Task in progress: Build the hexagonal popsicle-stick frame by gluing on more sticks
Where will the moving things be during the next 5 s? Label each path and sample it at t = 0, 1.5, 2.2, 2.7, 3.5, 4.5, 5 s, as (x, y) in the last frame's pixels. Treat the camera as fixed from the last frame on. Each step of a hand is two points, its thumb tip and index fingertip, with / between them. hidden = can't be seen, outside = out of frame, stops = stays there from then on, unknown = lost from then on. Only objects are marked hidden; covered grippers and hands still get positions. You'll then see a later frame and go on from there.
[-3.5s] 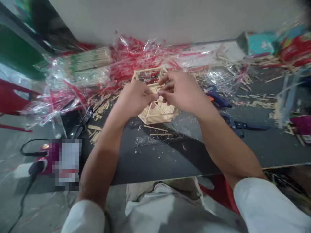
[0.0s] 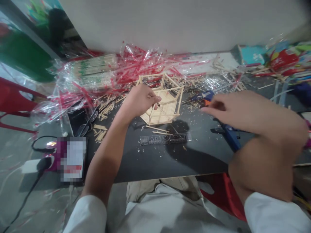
blue hot glue gun: (209, 98) (183, 96) (183, 97) (199, 79) (194, 77) (198, 80) (211, 75)
thin wooden stick: (156, 100) (139, 85) (141, 88) (154, 99) (159, 98) stops
left hand: (160, 99)/(156, 105) (153, 84)/(140, 95) (153, 86)/(143, 95) (159, 96)/(155, 102) (162, 100)/(156, 105) (162, 96)/(157, 103) (161, 95)/(153, 103)

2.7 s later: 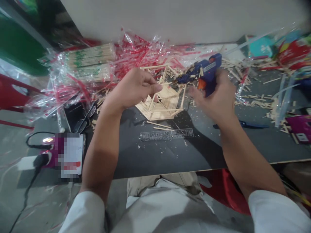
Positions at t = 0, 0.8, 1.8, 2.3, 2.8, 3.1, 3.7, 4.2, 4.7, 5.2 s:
blue hot glue gun: (204, 71) (199, 69) (203, 73) (217, 68) (226, 67) (223, 70) (221, 72) (217, 76) (214, 79) (212, 80)
right hand: (189, 89)/(199, 80) (192, 85)/(196, 82) (192, 87)/(200, 83) (205, 82)/(213, 81) (212, 79)/(217, 77) (210, 79)/(215, 80) (209, 83)/(214, 82) (206, 86)/(212, 85) (204, 88)/(211, 85) (203, 90)/(212, 86)

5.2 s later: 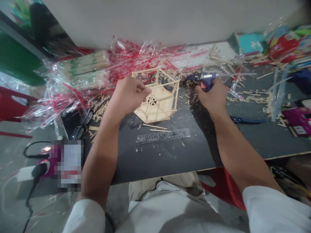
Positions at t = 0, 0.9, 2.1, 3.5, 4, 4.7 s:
hexagonal wooden stick frame: (155, 97) (156, 97) (156, 97) (152, 97) (150, 100) (152, 96)
blue hot glue gun: (205, 79) (201, 83) (201, 83) (206, 86) stops
left hand: (149, 92)/(146, 98) (147, 92)/(153, 87) (146, 92)/(153, 88) (130, 108)/(123, 116) (137, 119)/(138, 123) (127, 104)/(131, 105)
right hand: (197, 89)/(206, 85) (196, 93)/(207, 84) (196, 93)/(207, 84) (172, 100)/(170, 91) (171, 103)/(173, 104) (171, 118)/(169, 121)

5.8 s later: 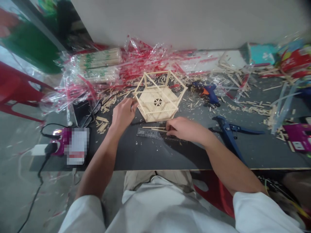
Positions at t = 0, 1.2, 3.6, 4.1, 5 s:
short wooden stick: (161, 130) (165, 84) (124, 116) stops
long wooden stick: (154, 127) (154, 127) (153, 132) (164, 85) (173, 84)
left hand: (135, 104)/(136, 104) (149, 83)/(150, 85) (125, 92)/(120, 96) (145, 86)/(139, 89) (157, 92)/(162, 87)
right hand: (168, 133)/(169, 133) (180, 87)/(179, 90) (171, 131)/(164, 134) (184, 84)/(179, 88) (187, 84)/(181, 87)

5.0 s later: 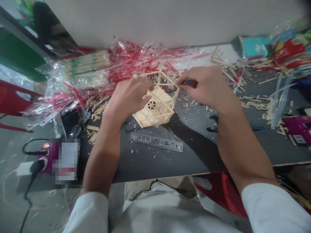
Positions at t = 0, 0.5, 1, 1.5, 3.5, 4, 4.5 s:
long wooden stick: (165, 85) (165, 87) (166, 90) (167, 90) (172, 89) stops
left hand: (149, 96)/(154, 90) (148, 96)/(154, 90) (151, 88)/(156, 88) (154, 79)/(157, 83) (162, 87)/(159, 93) (154, 85)/(153, 89) (153, 94)/(153, 93)

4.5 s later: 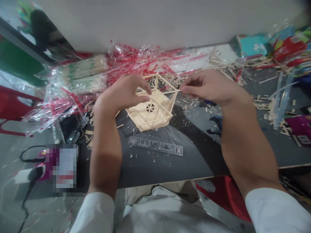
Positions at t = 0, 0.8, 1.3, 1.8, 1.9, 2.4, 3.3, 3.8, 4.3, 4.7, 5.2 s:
left hand: (150, 98)/(151, 97) (134, 88)/(131, 92) (139, 98)/(135, 102) (147, 99)/(145, 101) (146, 99)/(145, 102) (147, 95)/(146, 98) (158, 90)/(162, 93) (162, 94)/(164, 93) (163, 93)/(163, 94) stops
right hand: (177, 92)/(182, 93) (178, 92)/(183, 93) (179, 92)/(183, 93) (178, 91)/(182, 93) (177, 92)/(182, 92) (177, 91)/(182, 93) (176, 92)/(180, 91) (176, 91)/(182, 92) (174, 90)/(177, 90) stops

